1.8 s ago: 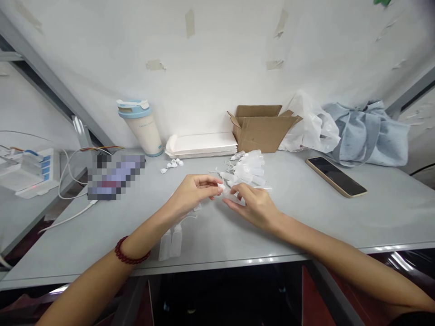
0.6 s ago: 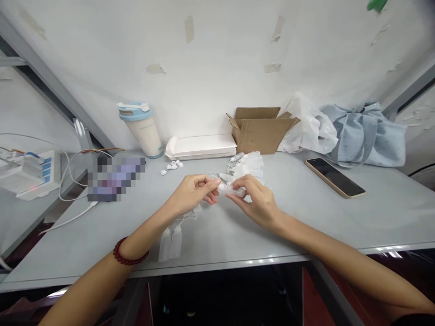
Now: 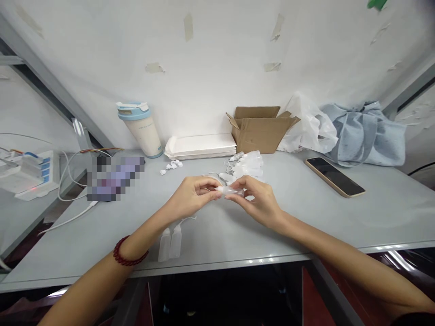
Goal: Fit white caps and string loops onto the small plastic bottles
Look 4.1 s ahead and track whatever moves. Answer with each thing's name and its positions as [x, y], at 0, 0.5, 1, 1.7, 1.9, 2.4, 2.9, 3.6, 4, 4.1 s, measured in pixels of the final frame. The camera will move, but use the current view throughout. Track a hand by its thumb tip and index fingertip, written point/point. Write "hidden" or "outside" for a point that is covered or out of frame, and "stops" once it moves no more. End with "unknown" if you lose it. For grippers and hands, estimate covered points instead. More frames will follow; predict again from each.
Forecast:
small translucent plastic bottle: [230, 192] [228, 189] [228, 188] [230, 189] [229, 189] [248, 167] hidden hidden hidden hidden
small translucent plastic bottle: hidden hidden hidden hidden hidden [196, 202] [196, 202] [207, 197] [233, 184] [230, 185]
small white cap: [163, 172] [163, 172] [163, 172] [163, 172] [163, 172] [164, 172] [174, 174] [195, 167] [199, 167] [203, 170]
left hand: [223, 192]/[224, 193] [223, 182]/[215, 199] [225, 191]/[225, 194] [224, 190]/[221, 202] [224, 191]/[223, 201] [167, 172]/[166, 172] [174, 178]/[177, 170] [199, 169]/[199, 164] [199, 166]/[198, 164] [205, 169]/[203, 168]
right hand: [227, 197]/[233, 191] [229, 195]/[228, 186] [232, 187]/[228, 191] [233, 189]/[228, 190] [232, 185]/[229, 194] [243, 169]/[243, 164] [219, 203]/[213, 193] [208, 207]/[206, 199] [228, 183]/[227, 186] [229, 181]/[231, 182]

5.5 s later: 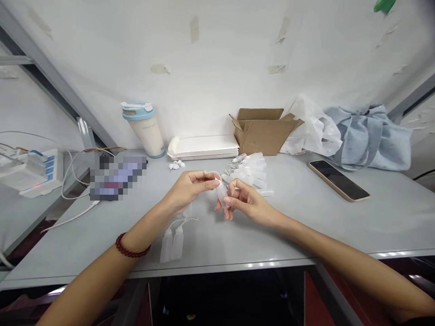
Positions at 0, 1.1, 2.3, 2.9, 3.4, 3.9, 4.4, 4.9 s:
small translucent plastic bottle: [222, 195] [223, 193] [227, 188] [227, 187] [229, 186] [255, 158] hidden hidden
small white cap: [217, 180] [217, 183] [219, 184] [220, 186] [220, 186] [245, 158] hidden hidden
left hand: [220, 183]/[220, 182] [222, 183]/[219, 187] [223, 184]/[215, 196] [223, 185]/[223, 190] [224, 185]/[220, 198] [176, 169]/[177, 164] [181, 170]/[180, 168] [185, 165]/[182, 165]
right hand: [225, 198]/[234, 196] [226, 196]/[234, 193] [230, 195]/[226, 188] [232, 187]/[235, 200] [235, 185]/[227, 189] [251, 166]/[246, 157] [244, 173]/[241, 161] [197, 216]/[189, 204]

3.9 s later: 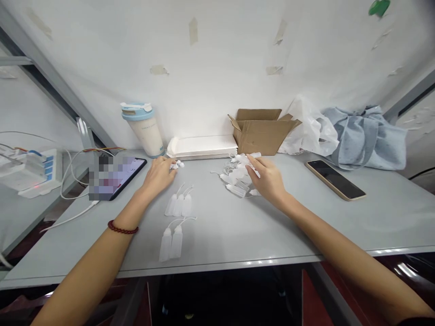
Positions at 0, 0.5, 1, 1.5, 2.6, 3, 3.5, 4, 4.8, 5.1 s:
small translucent plastic bottle: [187, 206] [187, 206] [187, 206] [195, 202] [222, 192] [228, 190] [229, 191] [226, 184] stops
small white cap: hidden [178, 167] [182, 164] [186, 164] [215, 187] [218, 186] [218, 188] [215, 183] stops
left hand: [175, 169]/[176, 164] [180, 170]/[179, 168] [184, 165]/[181, 165] [190, 167]/[186, 166] [217, 190]/[218, 191] [219, 185]/[219, 190] [220, 190]/[220, 190] [217, 179]/[213, 196] [219, 182]/[216, 197] [219, 186]/[217, 195]
right hand: [249, 166]/[244, 157] [242, 172]/[239, 161] [195, 215]/[188, 204] [193, 212]/[193, 209] [231, 198]/[229, 201] [230, 188]/[232, 187] [229, 188]/[231, 187] [226, 186]/[223, 179] [228, 185]/[222, 184] [229, 182]/[226, 189]

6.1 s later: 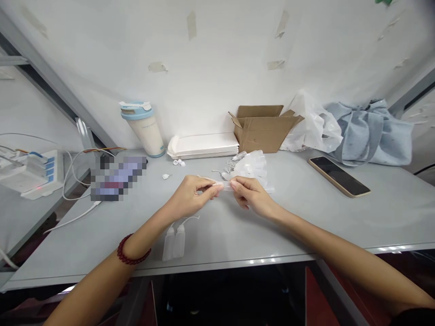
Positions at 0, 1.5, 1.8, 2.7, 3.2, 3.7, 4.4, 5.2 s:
small translucent plastic bottle: [227, 186] [254, 163] hidden hidden hidden hidden hidden hidden
small translucent plastic bottle: [179, 243] [179, 243] [179, 243] [203, 214] [219, 190] stops
small white cap: [165, 177] hidden [182, 169] [196, 171] [216, 177] [215, 182] [214, 184] [214, 187]
right hand: [230, 181]/[238, 194] [248, 161]/[245, 158] [249, 161]/[245, 157] [202, 231]/[205, 228] [220, 197]/[215, 196] [221, 197]/[216, 197] [220, 205]/[213, 207] [222, 197]/[212, 199]

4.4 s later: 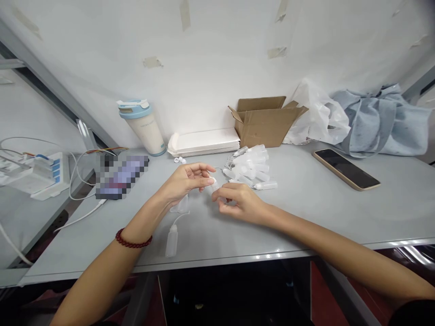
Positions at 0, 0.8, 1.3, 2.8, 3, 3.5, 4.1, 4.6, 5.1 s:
small translucent plastic bottle: [219, 190] [218, 189] [216, 186] [217, 186] [219, 184] [224, 178] [224, 180] [232, 176] [237, 171]
small white cap: [213, 181] [212, 184] [212, 182] [212, 182] [213, 179] [214, 173] [218, 179] [219, 174] [226, 171]
left hand: [215, 181]/[216, 173] [217, 182]/[214, 184] [215, 177]/[208, 191] [217, 179]/[213, 194] [218, 180]/[218, 189] [215, 170]/[216, 186] [220, 178]/[215, 191] [204, 167]/[205, 169] [182, 165]/[188, 159]
right hand: [221, 201]/[214, 204] [223, 194]/[213, 196] [223, 195]/[212, 194] [224, 193]/[213, 197] [223, 188]/[216, 196] [222, 185]/[222, 175] [224, 177]/[225, 188] [223, 177]/[223, 181] [236, 173]/[231, 173]

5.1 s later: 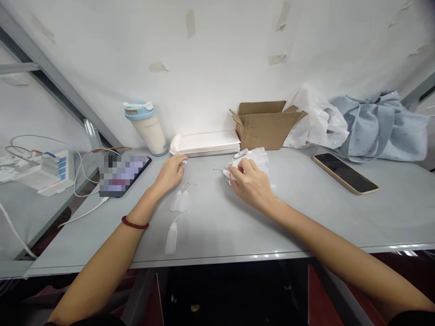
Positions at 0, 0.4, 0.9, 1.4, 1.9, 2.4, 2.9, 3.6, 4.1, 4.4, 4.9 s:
small translucent plastic bottle: [171, 239] [171, 239] [171, 239] [171, 242] [193, 222] [220, 184] [216, 186] stops
small translucent plastic bottle: hidden [230, 173] [223, 182] [197, 190] [197, 190] [197, 190] [197, 190] [197, 190] hidden hidden hidden
small white cap: hidden [184, 164] [181, 166] [182, 165] [188, 165] [211, 170] [211, 179] stops
left hand: [184, 166]/[189, 160] [184, 166]/[188, 162] [184, 169]/[185, 164] [182, 169]/[184, 165] [190, 166]/[190, 163] [213, 171]/[212, 166] [215, 175]/[213, 176] [215, 181]/[211, 185] [217, 182]/[214, 178] [216, 177]/[210, 188] [215, 179]/[212, 188]
right hand: [236, 174]/[231, 174] [232, 180]/[231, 178] [220, 187]/[223, 180] [160, 259]/[171, 234] [194, 232]/[193, 226] [221, 191]/[218, 192] [219, 192]/[215, 192] [220, 191]/[218, 193] [223, 192]/[215, 193] stops

